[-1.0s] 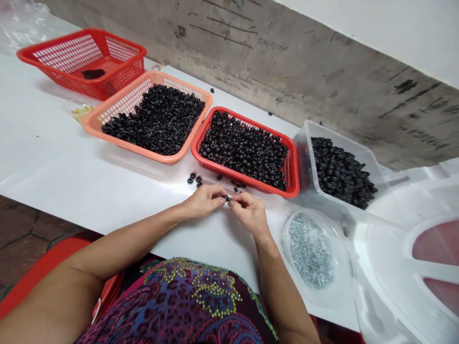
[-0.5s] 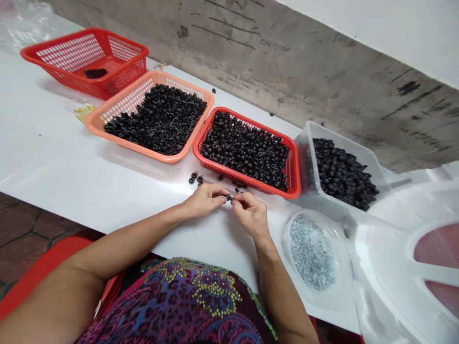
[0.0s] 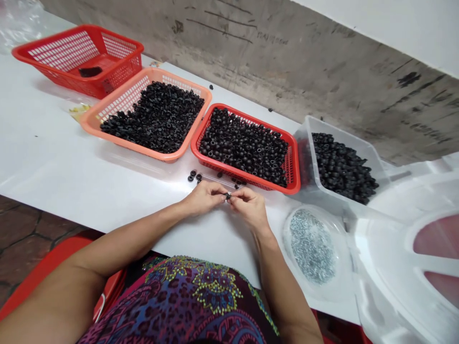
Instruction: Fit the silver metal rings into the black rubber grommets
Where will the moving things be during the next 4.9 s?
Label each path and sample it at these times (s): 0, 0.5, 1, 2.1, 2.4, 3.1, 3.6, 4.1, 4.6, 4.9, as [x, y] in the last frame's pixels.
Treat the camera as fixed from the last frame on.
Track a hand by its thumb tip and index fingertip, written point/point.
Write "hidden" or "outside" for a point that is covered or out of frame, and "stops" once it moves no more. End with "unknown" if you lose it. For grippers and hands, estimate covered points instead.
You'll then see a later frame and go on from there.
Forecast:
left hand: [225, 198]/[230, 199] [225, 199]/[233, 202] [229, 198]/[231, 200] [217, 179]/[220, 172] [209, 175]/[215, 173] [211, 182]/[220, 178] [215, 183]/[220, 184] [213, 185]/[215, 188] [225, 192]/[225, 187] [228, 196]/[231, 189]
right hand: [231, 197]/[230, 198] [228, 200]/[230, 199] [230, 203]/[222, 191] [370, 160]/[335, 161] [239, 191]/[232, 192] [235, 188]/[225, 183] [228, 189]/[221, 184] [223, 194]/[218, 194] [238, 189]/[235, 187] [233, 194]/[230, 192]

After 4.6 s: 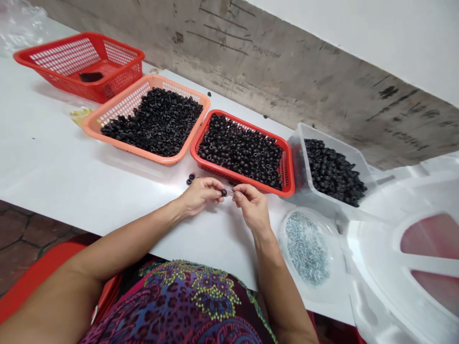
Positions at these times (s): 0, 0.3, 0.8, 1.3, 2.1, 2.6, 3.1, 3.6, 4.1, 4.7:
black rubber grommet: [224, 192] [226, 195] [227, 198] [222, 190] [225, 196] [226, 196] [226, 197] [227, 202] [224, 201] [228, 203]
left hand: [223, 195]/[223, 189] [226, 198]/[229, 191] [227, 201]/[229, 196] [222, 193]/[222, 188] [226, 199]/[228, 193] [226, 199]/[228, 193] [223, 199]/[228, 197] [225, 203]/[230, 202] [221, 204]/[227, 206] [227, 203]/[234, 203]
right hand: [235, 192]/[232, 189] [231, 196]/[228, 194] [231, 198]/[232, 193] [239, 197]/[241, 192] [233, 199]/[230, 194] [232, 199]/[230, 199] [232, 200]/[227, 199] [229, 203]/[228, 203] [227, 204]/[226, 207] [231, 207]/[222, 198]

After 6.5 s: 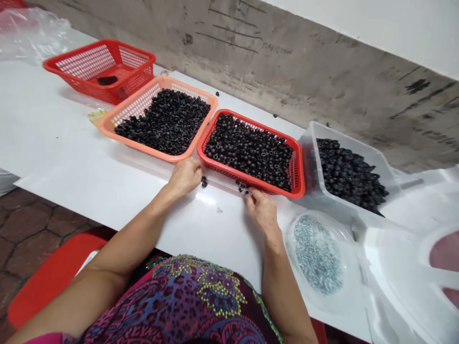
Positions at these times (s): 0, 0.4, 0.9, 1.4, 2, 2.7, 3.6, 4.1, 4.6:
handful of silver metal rings: hidden hidden hidden hidden hidden hidden [330, 239] [332, 243] [288, 222]
left hand: [196, 169]/[201, 173] [197, 173]/[205, 172] [219, 188]/[222, 188] [221, 213]/[222, 210] [225, 196]/[223, 195] [194, 152]/[203, 167] [194, 149]/[202, 165] [196, 149]/[202, 167] [203, 154]/[207, 170]
right hand: [247, 195]/[245, 190] [244, 194]/[241, 190] [242, 195]/[239, 184] [239, 195]/[233, 192] [258, 207]/[255, 200] [296, 229]/[305, 220] [325, 234]/[323, 243] [332, 216]/[328, 218] [219, 184]/[219, 192]

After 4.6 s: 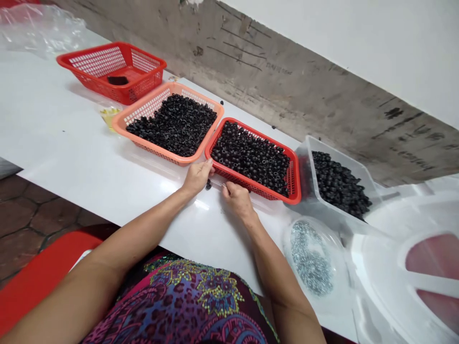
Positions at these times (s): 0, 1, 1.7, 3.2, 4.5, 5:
handful of silver metal rings: [292, 226] [228, 191] [233, 200] stops
left hand: [213, 158]/[215, 173] [224, 171]/[214, 185] [217, 200]/[224, 191] [209, 188]/[213, 187] [217, 188]/[225, 186] [218, 188]/[226, 186]
right hand: [224, 187]/[223, 195] [229, 184]/[220, 186] [251, 182]/[239, 195] [241, 202]/[234, 199] [243, 204]/[236, 203] [236, 204]/[232, 198]

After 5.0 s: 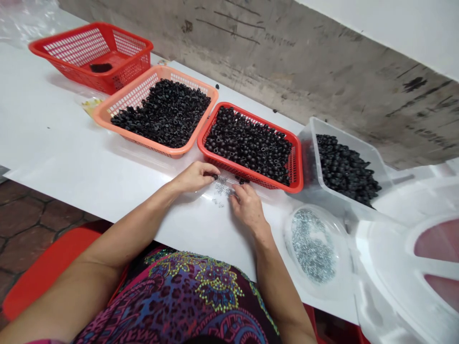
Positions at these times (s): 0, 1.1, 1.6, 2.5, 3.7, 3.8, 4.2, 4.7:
black rubber grommet: [215, 177] [217, 180] [218, 181] [223, 185] stops
left hand: [213, 179]/[221, 177] [215, 184]/[224, 182] [216, 185]/[224, 182] [222, 190]/[228, 184] [227, 189]/[228, 183] stops
right hand: [233, 194]/[229, 188] [236, 203]/[233, 209] [249, 239]/[244, 246] [235, 193]/[235, 191] [247, 200]/[241, 203] [241, 200]/[233, 201] [241, 191]/[236, 188] [231, 216]/[227, 217]

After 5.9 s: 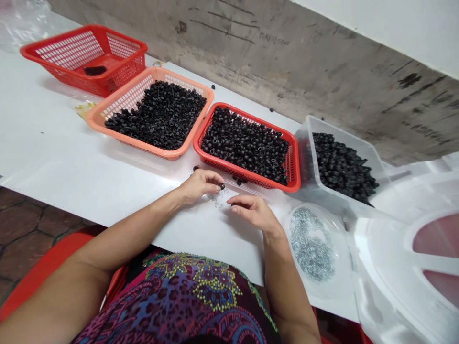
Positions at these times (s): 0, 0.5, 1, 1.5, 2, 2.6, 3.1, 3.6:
black rubber grommet: [222, 186] [224, 190] [227, 192] [227, 191] [228, 194] stops
left hand: [221, 190]/[224, 185] [224, 195]/[228, 188] [229, 196]/[230, 192] [227, 194]/[227, 191] [225, 196]/[229, 196] [222, 198]/[225, 199] [230, 198]/[235, 201] [236, 203]/[243, 194]
right hand: [229, 208]/[225, 205] [236, 193]/[236, 188] [234, 194]/[233, 192] [233, 196]/[229, 196] [233, 197]/[230, 200] [229, 198]/[227, 201] [234, 203]/[223, 193] [228, 199]/[222, 200]

